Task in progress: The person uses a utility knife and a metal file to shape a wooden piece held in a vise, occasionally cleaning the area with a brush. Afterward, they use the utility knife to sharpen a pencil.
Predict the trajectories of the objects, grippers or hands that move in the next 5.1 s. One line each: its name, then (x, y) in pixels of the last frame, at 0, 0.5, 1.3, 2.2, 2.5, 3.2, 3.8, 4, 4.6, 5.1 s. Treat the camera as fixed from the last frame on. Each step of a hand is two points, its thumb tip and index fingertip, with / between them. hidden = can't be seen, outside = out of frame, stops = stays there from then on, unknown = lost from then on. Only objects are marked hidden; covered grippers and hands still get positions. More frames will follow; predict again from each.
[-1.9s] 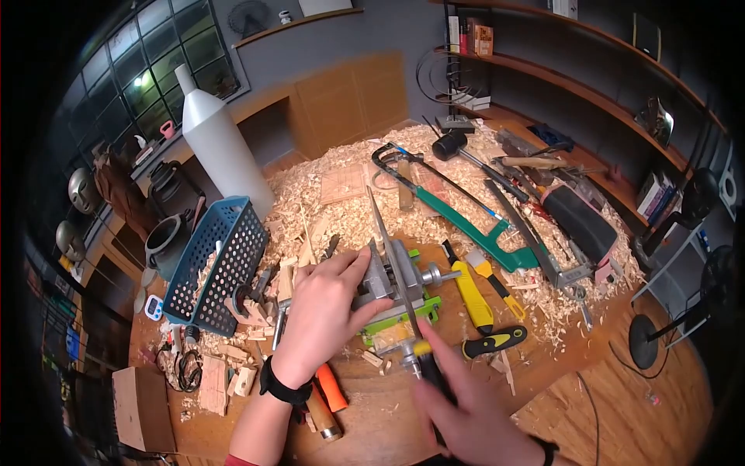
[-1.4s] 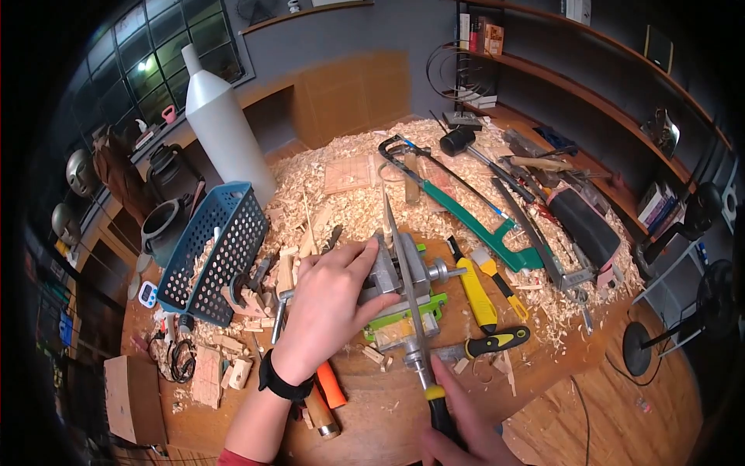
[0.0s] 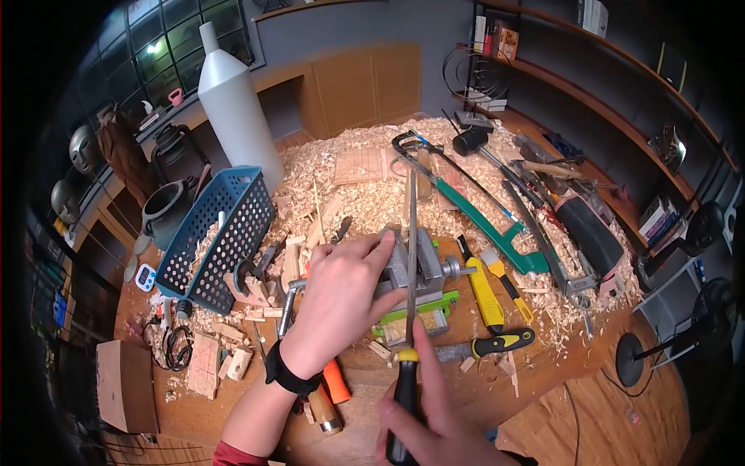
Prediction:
metal file with black and yellow handle: (411, 315) (423, 329) (452, 264) (520, 320) (505, 337) (477, 333) (476, 334) (471, 312) (514, 322) (512, 335)
grey and green vise holding a wooden piece: (404, 285) (404, 285) hidden (402, 269) (400, 275) (409, 275) (401, 270) (402, 269) (411, 276) (407, 286)
right hand: (385, 413)/(424, 332) (413, 423)/(439, 338) (500, 327)/(473, 271) (555, 399)/(540, 347) (529, 419)/(523, 359) (491, 423)/(494, 354) (491, 420)/(493, 352) (491, 398)/(490, 331) (533, 405)/(528, 348) (531, 417)/(528, 360)

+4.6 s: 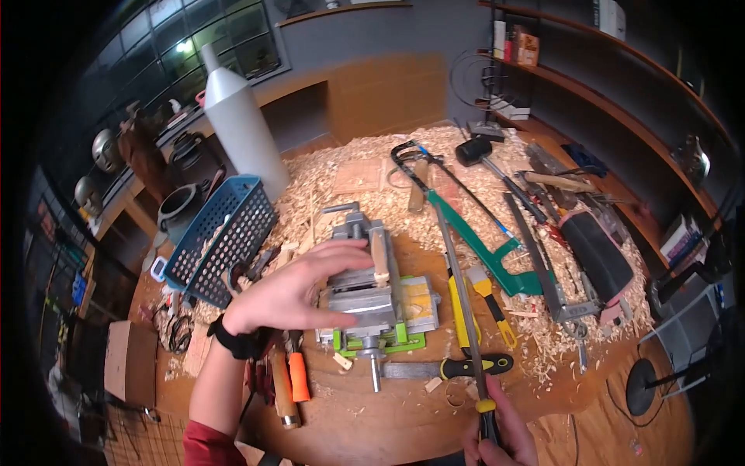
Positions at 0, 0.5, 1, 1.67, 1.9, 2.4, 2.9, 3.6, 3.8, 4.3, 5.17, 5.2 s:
metal file with black and yellow handle: (474, 349) (470, 363) (452, 366) (399, 376) (397, 382) (416, 368) (424, 353) (439, 332) (449, 337) (438, 332) (412, 347) (409, 344)
left hand: (353, 316)/(371, 261) (378, 279)/(373, 274) (377, 279)/(371, 274) (352, 323)/(346, 264) (351, 322)/(347, 265) (350, 320)/(345, 264) (350, 324)/(349, 263) (352, 327)/(348, 263) (349, 324)/(346, 264) (342, 330)/(339, 273) (345, 329)/(334, 272) (344, 328)/(333, 273)
right hand: (476, 442)/(489, 379) (474, 453)/(488, 392) (457, 464)/(473, 399) outside/(416, 405) outside/(411, 415) (410, 465)/(430, 398) (435, 440)/(443, 374) (481, 409)/(461, 342) (495, 420)/(472, 351) (492, 403)/(461, 337) (419, 439)/(431, 370) (415, 439)/(427, 370)

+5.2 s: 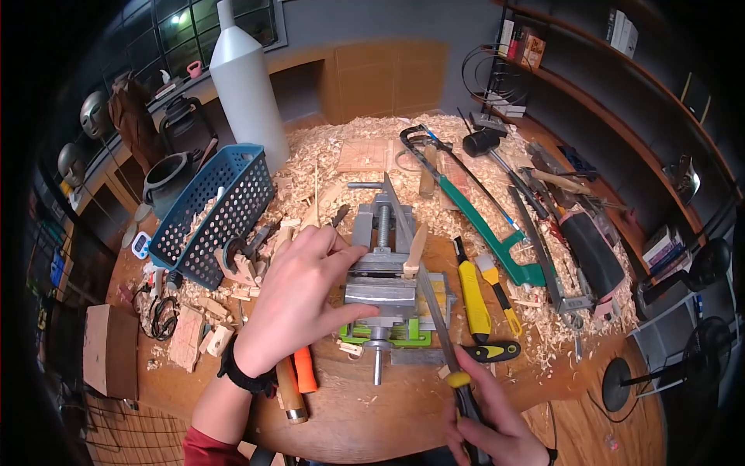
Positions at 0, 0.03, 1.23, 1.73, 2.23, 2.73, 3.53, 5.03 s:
metal file with black and yellow handle: (442, 332) (441, 330) (444, 328) (445, 335) (441, 343) (440, 338) (454, 339) (437, 313)
left hand: (369, 313)/(359, 252) (369, 313)/(358, 252) (388, 314)/(363, 264) (401, 318)/(370, 277) (404, 318)/(372, 271) (397, 331)/(374, 273) (417, 300)/(371, 250) (419, 306)/(383, 237)
right hand: (453, 426)/(461, 355) (451, 426)/(458, 355) (446, 413)/(458, 348) (436, 425)/(462, 360) (421, 437)/(442, 372) (419, 430)/(446, 363) (446, 443)/(467, 369) (406, 421)/(413, 382)

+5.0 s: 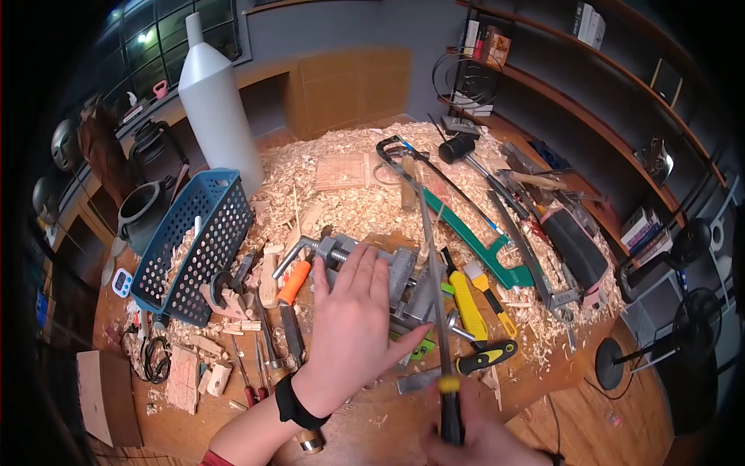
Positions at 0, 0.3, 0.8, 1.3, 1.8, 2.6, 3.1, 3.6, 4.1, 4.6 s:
metal file with black and yellow handle: (442, 332) (443, 354) (453, 323) (456, 309) (447, 344) (434, 361) (430, 351) (436, 336) (522, 318) (473, 327)
grey and green vise holding a wooden piece: (390, 291) (384, 292) (385, 291) (386, 292) (387, 292) (385, 293) (384, 294) (379, 294) (401, 301) (422, 300)
right hand: (427, 438)/(429, 401) (423, 462)/(423, 410) (451, 440)/(448, 391) (472, 426)/(460, 375) (432, 453)/(433, 405) outside/(412, 411) (399, 459)/(405, 405) (405, 439)/(412, 390) (513, 380)/(498, 383) (466, 373)/(456, 384)

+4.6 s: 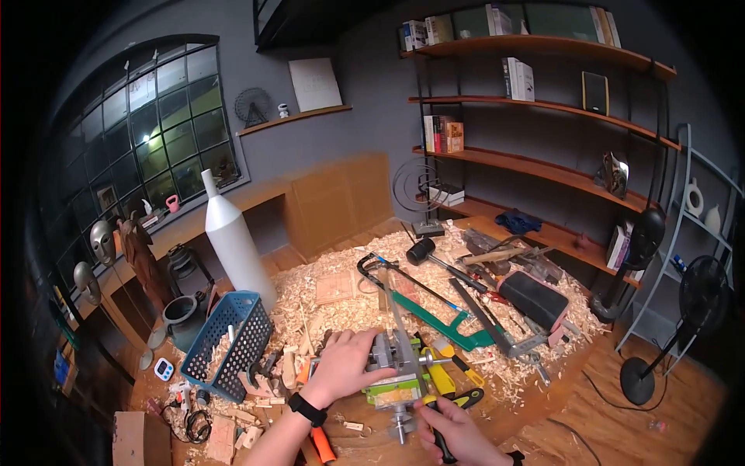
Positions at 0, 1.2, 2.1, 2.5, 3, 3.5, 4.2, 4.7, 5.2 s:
metal file with black and yellow handle: (418, 375) (408, 372) (413, 381) (413, 382) (407, 379) (404, 366) (407, 365) (407, 366) (406, 388)
right hand: (417, 406)/(415, 416) (411, 393)/(409, 416) (414, 403)/(413, 425) (412, 406)/(411, 421) (409, 404)/(408, 427) (410, 391)/(410, 412) (406, 391)/(411, 410) (405, 387)/(405, 406) (399, 413)/(398, 430)

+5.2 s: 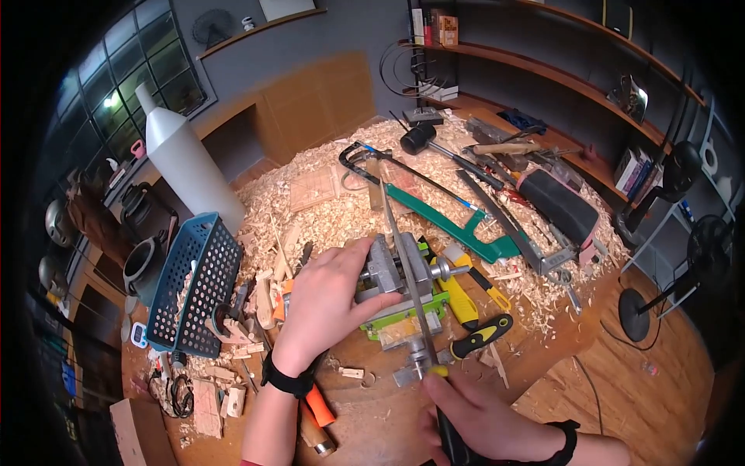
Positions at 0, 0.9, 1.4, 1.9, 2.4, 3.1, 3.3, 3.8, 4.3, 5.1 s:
metal file with black and yellow handle: (424, 330) (414, 308) (418, 320) (414, 325) (417, 328) (420, 329) (418, 328) (418, 329) (417, 335) (421, 335)
grey and green vise holding a wooden piece: (393, 283) (390, 280) (382, 290) (363, 311) (352, 322) (354, 320) (354, 320) (366, 316) (371, 303) (365, 303)
left hand: (393, 296)/(365, 241) (397, 289)/(352, 247) (364, 325)/(331, 278) (313, 330)/(320, 298) (291, 386)/(281, 353) (274, 346)/(269, 312) (322, 370)/(269, 317) (384, 355)/(340, 310) (373, 351)/(329, 297) (365, 352)/(330, 300)
right hand: (418, 372)/(416, 392) (410, 314)/(404, 336) (424, 336)/(412, 360) (424, 336)/(417, 360) (429, 341)/(422, 363) (431, 345)/(421, 368) (429, 346)/(420, 368) (429, 347)/(424, 367) (427, 357)/(419, 375) (432, 359)/(434, 379)

